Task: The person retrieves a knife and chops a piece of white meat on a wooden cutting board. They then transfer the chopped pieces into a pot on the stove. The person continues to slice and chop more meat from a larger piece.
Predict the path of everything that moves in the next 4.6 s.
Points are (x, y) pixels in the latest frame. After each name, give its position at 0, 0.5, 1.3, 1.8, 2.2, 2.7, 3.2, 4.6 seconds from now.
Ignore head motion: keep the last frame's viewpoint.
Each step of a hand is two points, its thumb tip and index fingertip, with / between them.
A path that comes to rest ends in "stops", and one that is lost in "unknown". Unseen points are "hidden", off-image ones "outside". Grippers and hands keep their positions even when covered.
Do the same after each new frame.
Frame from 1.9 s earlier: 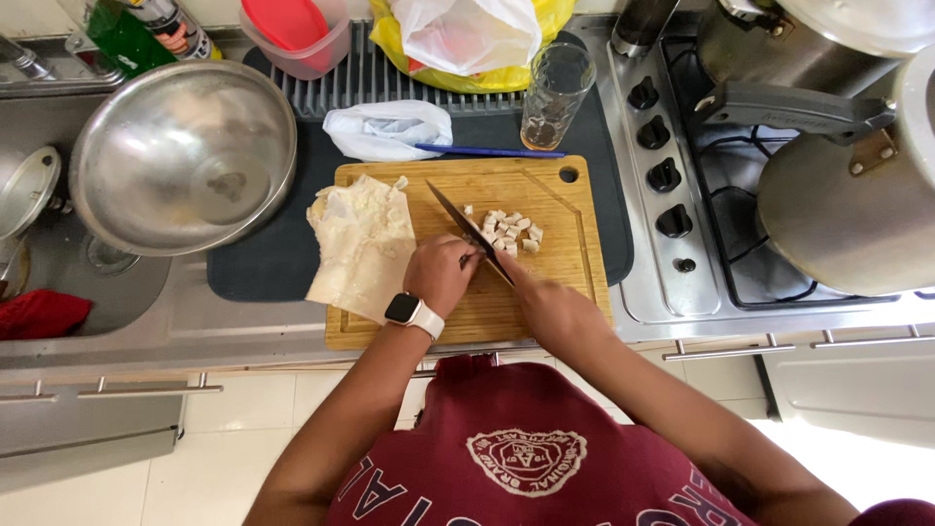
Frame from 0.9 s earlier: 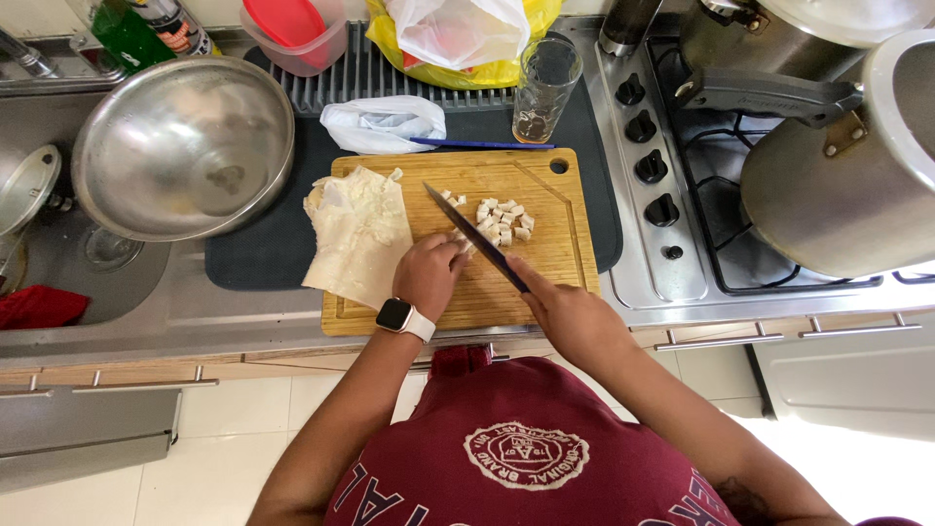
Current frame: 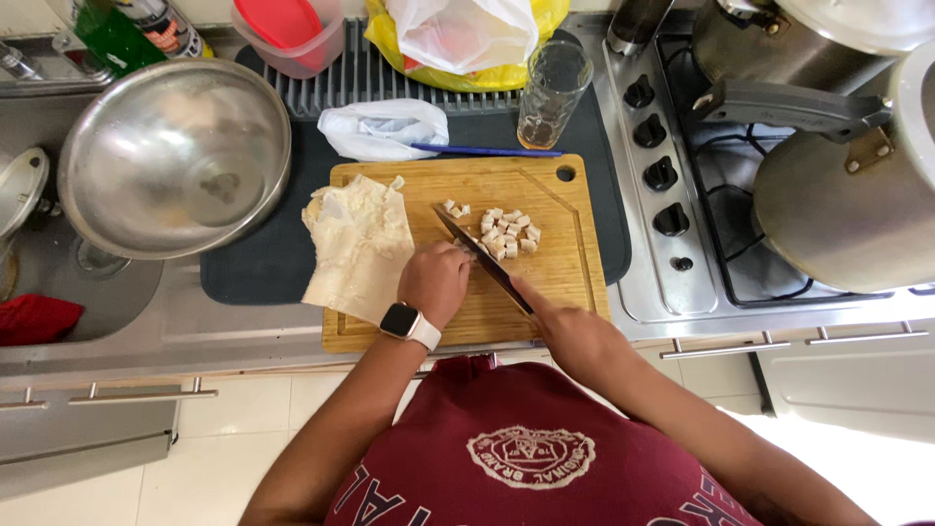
blue chef's knife: (500, 275) (498, 273) (496, 281) (471, 260) (460, 250) (505, 268) (485, 274) (462, 265)
right hand: (539, 319)/(518, 278) (534, 309)/(513, 270) (528, 320)/(536, 323) (513, 297)/(508, 298) (501, 280)/(495, 281) (535, 304)/(546, 305) (517, 315)/(528, 316) (507, 307)/(506, 304)

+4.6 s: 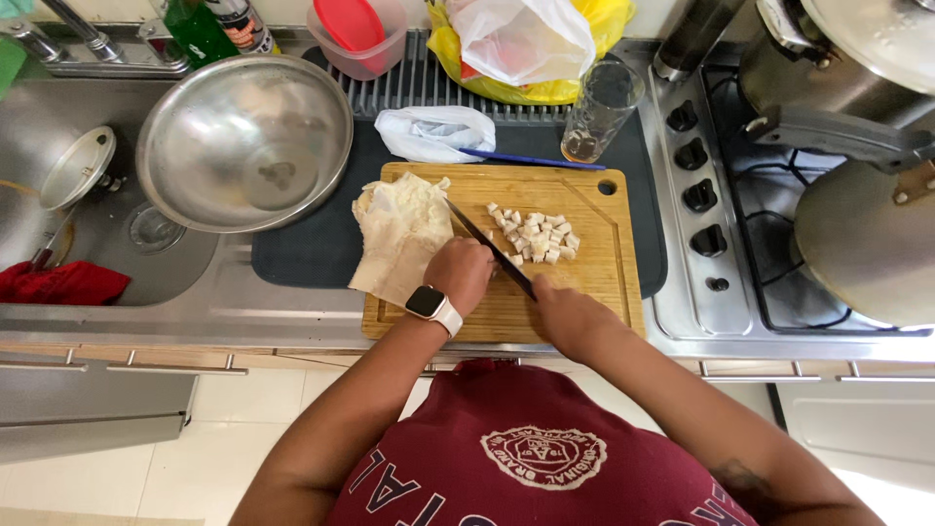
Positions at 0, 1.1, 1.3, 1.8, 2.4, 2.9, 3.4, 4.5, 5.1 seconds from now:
blue chef's knife: (504, 263) (519, 289) (500, 268) (534, 297) (565, 268) (593, 277) (581, 278) outside outside
pile of diced white meat: (536, 235) (536, 235) (536, 235) (536, 235) (536, 235) (559, 227) (571, 218) outside outside
left hand: (490, 265)/(489, 266) (483, 273)/(483, 275) (485, 270)/(484, 275) (478, 274)/(481, 277) (502, 238)/(503, 226) (581, 238)/(559, 210) (588, 214)/(569, 213) outside outside
right hand: (546, 307)/(544, 304) (568, 328)/(561, 331) (544, 303)/(536, 304) (579, 338)/(575, 331) (588, 308)/(599, 305) (598, 301)/(596, 309) (585, 291)/(579, 300) outside outside

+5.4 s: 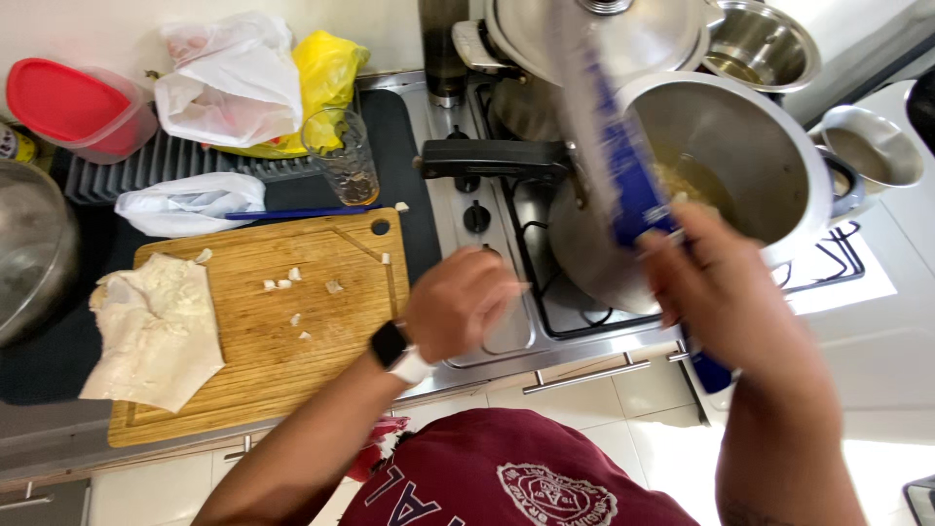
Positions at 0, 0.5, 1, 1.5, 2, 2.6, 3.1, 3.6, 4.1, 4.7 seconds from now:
blue chef's knife: (631, 183) (432, 246) (415, 293) (366, 328) (355, 336) (772, 171) (769, 179) (521, 251) (295, 340) (349, 329)
large slab of white meat: (155, 330) (155, 330) (155, 330) (155, 330) (155, 330) (155, 330) (155, 330) (155, 330) (178, 322) (198, 289)
small handful of white meat cubes: (291, 283) (291, 283) (314, 312) (308, 308) (318, 295) (737, 104) hidden hidden hidden hidden
left hand: (507, 288)/(517, 287) (416, 210)/(420, 213) (298, 285)/(306, 281) (317, 355)/(293, 290) (333, 305)/(320, 275) (722, 131)/(742, 79) (682, 147)/(730, 151) (424, 270)/(440, 266) (176, 325)/(116, 303) (182, 259)/(175, 255)
right hand: (650, 243)/(645, 244) (451, 299)/(469, 314) (433, 330)/(438, 315) (378, 356)/(391, 343) (374, 359)/(379, 370) (771, 223)/(768, 238) (771, 230)/(767, 249) (531, 305)/(539, 307) (311, 376)/(331, 362) (356, 363)/(374, 354)

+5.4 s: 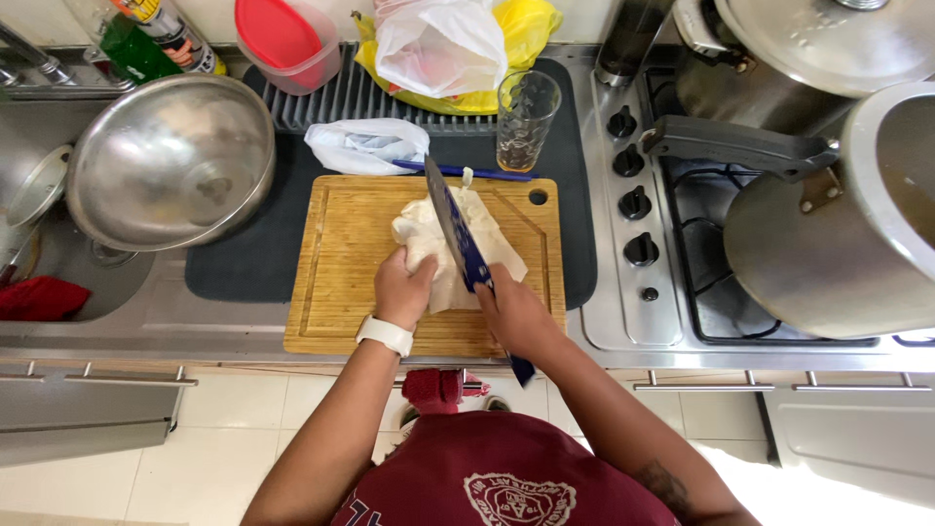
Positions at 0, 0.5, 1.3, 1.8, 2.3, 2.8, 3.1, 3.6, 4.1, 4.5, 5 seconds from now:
blue chef's knife: (469, 256) (488, 320) (520, 379) (464, 290) (478, 323) (484, 331) (526, 378) (451, 272) (449, 281) (446, 284) (420, 271)
left hand: (437, 257)/(428, 258) (426, 259)/(422, 262) (401, 273)/(380, 216) (422, 279)/(429, 265) (421, 274)/(428, 274) (414, 278)/(424, 274) (398, 288)/(406, 281) (400, 278)/(412, 261) (396, 294)/(400, 280) (387, 299)/(391, 288) (382, 301)/(380, 298)
right hand: (482, 282)/(485, 285) (501, 354)/(512, 360) (543, 411)/(546, 409) (473, 323)/(486, 324) (489, 363)/(501, 363) (496, 369)/(507, 366) (563, 410)/(563, 404) (469, 303)/(481, 302) (477, 313)/(484, 307) (485, 316)/(484, 308) (453, 308)/(451, 296)

